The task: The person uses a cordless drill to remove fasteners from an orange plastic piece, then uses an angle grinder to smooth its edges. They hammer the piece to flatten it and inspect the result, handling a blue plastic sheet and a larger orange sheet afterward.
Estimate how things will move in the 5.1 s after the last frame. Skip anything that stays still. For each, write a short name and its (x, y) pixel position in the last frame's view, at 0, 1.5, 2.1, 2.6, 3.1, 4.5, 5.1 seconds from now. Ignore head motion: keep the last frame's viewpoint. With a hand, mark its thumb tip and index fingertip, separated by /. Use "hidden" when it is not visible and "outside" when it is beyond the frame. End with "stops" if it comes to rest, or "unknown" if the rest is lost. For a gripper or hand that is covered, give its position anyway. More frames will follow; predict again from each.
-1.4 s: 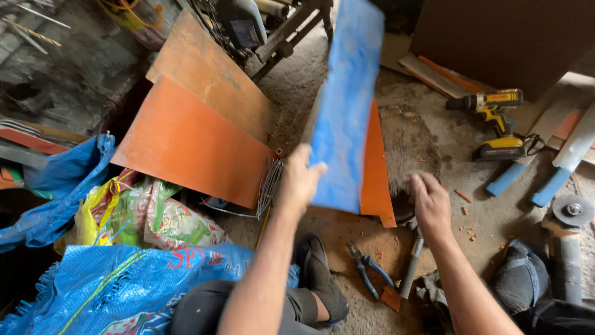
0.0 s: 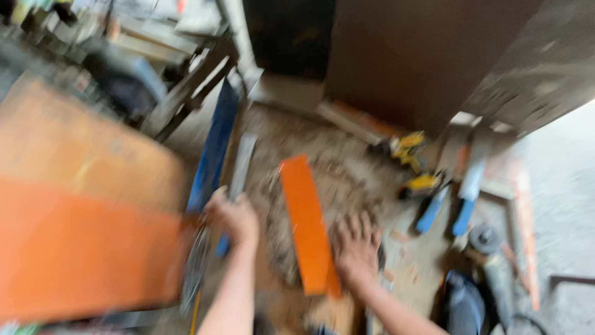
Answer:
blue plastic sheet: (213, 147) (203, 168) stops
large orange plastic sheet: (84, 249) (84, 249) (84, 249) (84, 249) (84, 249) (84, 249) (42, 257)
left hand: (240, 197)/(223, 189) (321, 277)/(322, 269) (319, 276)/(315, 266) (321, 277)/(316, 267) (321, 278)/(314, 266) (220, 264)/(214, 264) (77, 302)/(51, 327)
right hand: (336, 239)/(341, 219) (343, 268)/(338, 261) (344, 270)/(344, 261) (345, 273)/(350, 262) (345, 271)/(349, 260) (345, 237)/(351, 232) (345, 244)/(350, 233)

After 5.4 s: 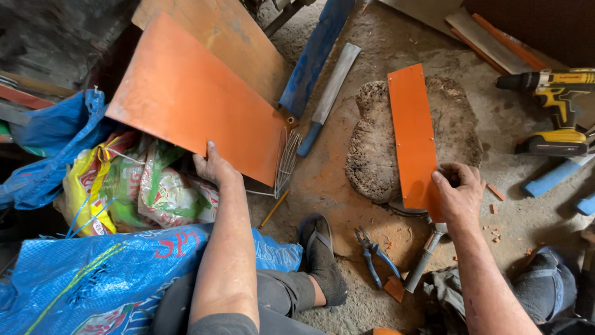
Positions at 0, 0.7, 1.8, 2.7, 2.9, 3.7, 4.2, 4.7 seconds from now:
narrow orange plastic piece: (414, 138) (423, 157) stops
large orange plastic sheet: (197, 100) (271, 90) (400, 112) (329, 147) (398, 148) (393, 123) (441, 145) (411, 150)
left hand: (211, 141)/(205, 136) (245, 140)/(238, 145) (332, 175)/(346, 172) (367, 184)/(373, 184) (342, 162)/(347, 167) (318, 158)/(325, 177) (346, 172)/(346, 188) (340, 169)/(343, 178)
right hand: (434, 177)/(443, 168) (446, 180)/(450, 167) (472, 199)/(459, 192) (409, 247)/(419, 224) (451, 239)/(418, 218) (469, 225)/(454, 204) (473, 151)/(538, 100) (455, 195)/(459, 158)

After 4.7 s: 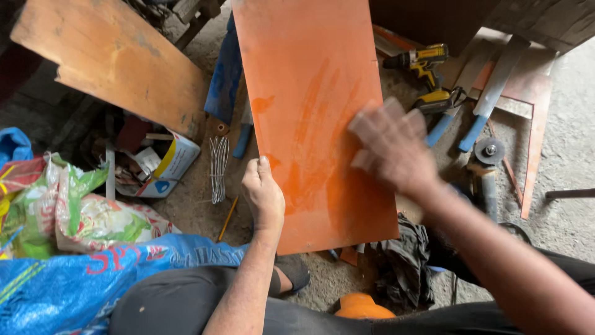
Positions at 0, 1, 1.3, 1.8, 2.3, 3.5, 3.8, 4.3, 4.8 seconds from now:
large orange plastic sheet: (316, 121) (280, 142) (276, 120) (309, 115) (264, 104) (187, 108) (180, 115) (187, 46) (193, 33)
dark grey rag: (402, 261) (438, 208) (415, 162) (313, 87) (344, 206) (405, 245) (406, 256) (391, 230) (391, 230)
left hand: (263, 158)/(271, 166) (256, 157)/(263, 155) (263, 148)/(276, 155) (281, 153)/(286, 163) (249, 148)/(261, 150) (184, 157)/(187, 173) (184, 153)/(182, 161) (181, 87)/(175, 97) (178, 65)/(170, 72)
right hand: (370, 154)/(363, 120) (471, 195)/(455, 178) (460, 171)/(444, 137) (315, 109)/(320, 60) (362, 224)/(338, 186) (390, 229)/(387, 199) (379, 232)/(375, 216) (302, 161)/(299, 152) (294, 166)/(298, 147)

